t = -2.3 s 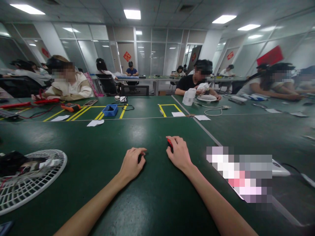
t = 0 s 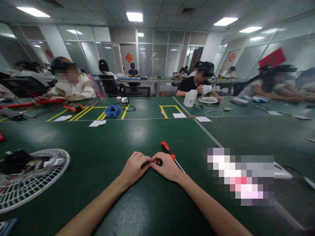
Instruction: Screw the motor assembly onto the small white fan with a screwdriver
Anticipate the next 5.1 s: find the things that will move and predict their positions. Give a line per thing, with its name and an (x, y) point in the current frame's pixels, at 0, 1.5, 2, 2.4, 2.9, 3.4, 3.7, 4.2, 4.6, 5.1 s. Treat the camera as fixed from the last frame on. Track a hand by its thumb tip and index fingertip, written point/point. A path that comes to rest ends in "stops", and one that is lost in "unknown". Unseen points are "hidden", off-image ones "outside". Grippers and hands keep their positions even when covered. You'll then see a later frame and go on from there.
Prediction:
white fan grille with motor assembly: (28, 175) (28, 175) (82, 160) (102, 154) (117, 150) (138, 151) (141, 151) stops
right hand: (151, 163)/(151, 164) (154, 161)/(154, 163) (154, 161)/(154, 163) (152, 162)/(153, 163) (151, 164)/(152, 167) (140, 175)/(142, 177) (143, 170)/(141, 170) (146, 165)/(143, 166) (146, 163)/(145, 164) (148, 162)/(147, 163)

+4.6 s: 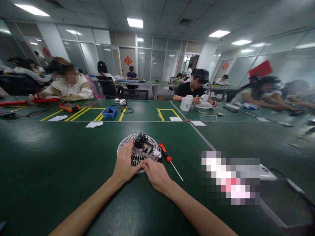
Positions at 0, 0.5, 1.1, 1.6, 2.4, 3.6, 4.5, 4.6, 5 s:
red and black screwdriver: (169, 159) (169, 159) (169, 159) (169, 159) (165, 152) (170, 160) (166, 157) (167, 156) (167, 153)
left hand: (144, 159)/(132, 139) (142, 164)/(141, 157) (142, 165)/(143, 163) (140, 166)/(140, 165) (140, 164)/(140, 166) (141, 162)/(143, 161) (141, 161)/(139, 162) (141, 161)/(140, 161) (136, 159)/(141, 153)
right hand: (143, 165)/(141, 166) (145, 163)/(144, 165) (145, 165)/(142, 165) (148, 163)/(144, 164) (165, 152)/(165, 145) (168, 149)/(169, 144) (169, 148)/(174, 140) (171, 148)/(176, 140) (172, 146)/(178, 140)

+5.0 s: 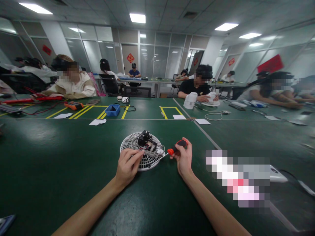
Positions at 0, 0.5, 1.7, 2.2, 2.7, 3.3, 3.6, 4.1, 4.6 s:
red and black screwdriver: (171, 151) (171, 150) (170, 147) (169, 147) (169, 147) (169, 147) (169, 147) (167, 146) (160, 150)
left hand: (140, 157)/(145, 152) (142, 158)/(144, 156) (143, 160)/(144, 159) (143, 160)/(144, 157) (143, 160)/(144, 157) (143, 160)/(144, 156) (143, 160)/(144, 156) (140, 156)/(141, 153) (133, 146)/(131, 143)
right hand: (176, 145)/(183, 139) (176, 142)/(184, 139) (176, 140)/(183, 140) (176, 140)/(183, 139) (175, 140)/(183, 139) (176, 140)/(183, 139) (176, 140)/(183, 138) (176, 142)/(183, 136) (167, 153)/(169, 149)

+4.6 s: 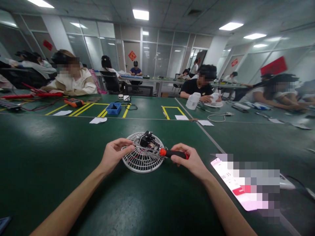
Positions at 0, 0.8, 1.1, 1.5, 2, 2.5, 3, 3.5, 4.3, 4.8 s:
red and black screwdriver: (163, 152) (171, 155) (170, 156) (172, 157) (186, 155) (184, 157) (183, 156) stops
left hand: (136, 147)/(133, 144) (147, 141)/(145, 141) (146, 140)/(142, 143) (149, 141)/(145, 144) (148, 147)/(139, 134) (150, 149)/(150, 142) (150, 147)/(150, 144) stops
right hand: (171, 156)/(172, 152) (175, 153)/(174, 160) (169, 162)/(171, 158) (171, 159)/(170, 155) (184, 159)/(189, 158) (183, 160)/(187, 162) (182, 159)/(184, 160) (182, 158)/(182, 157) (183, 155)/(182, 158) (183, 154)/(182, 157)

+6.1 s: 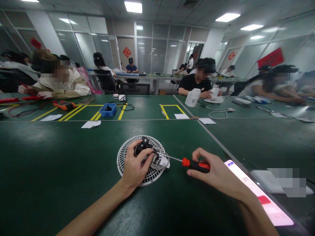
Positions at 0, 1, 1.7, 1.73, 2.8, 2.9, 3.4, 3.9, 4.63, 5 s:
left hand: (150, 154)/(152, 149) (150, 154)/(152, 150) (150, 154)/(151, 149) (150, 154)/(151, 148) (150, 153)/(151, 151) (150, 153)/(151, 151) (150, 153)/(150, 153) (152, 154)/(148, 139) (153, 156)/(153, 143) (154, 154)/(155, 139)
right hand: (188, 168)/(193, 163) (186, 164)/(188, 167) (188, 161)/(189, 159) (187, 163)/(191, 160) (189, 157)/(190, 164) (189, 157)/(190, 162) (188, 159)/(188, 162) (188, 170)/(193, 164) stops

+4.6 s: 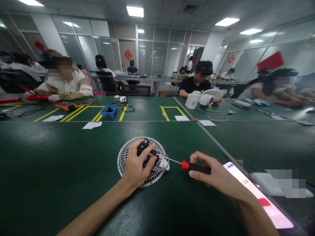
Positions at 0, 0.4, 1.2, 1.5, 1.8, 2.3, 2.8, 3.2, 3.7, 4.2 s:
left hand: (153, 157)/(154, 144) (154, 156)/(155, 140) (149, 152)/(150, 138) (148, 152)/(149, 139) (149, 152)/(149, 139) (150, 153)/(147, 139) (149, 152)/(146, 140) (151, 154)/(147, 142) (151, 154)/(142, 134) (147, 151)/(145, 139)
right hand: (188, 172)/(192, 167) (188, 171)/(192, 167) (189, 172)/(191, 167) (188, 171)/(192, 167) (187, 164)/(191, 167) (189, 165)/(190, 165) (190, 158)/(191, 159) (191, 162)/(193, 156) (192, 157)/(191, 154) (195, 148)/(189, 156)

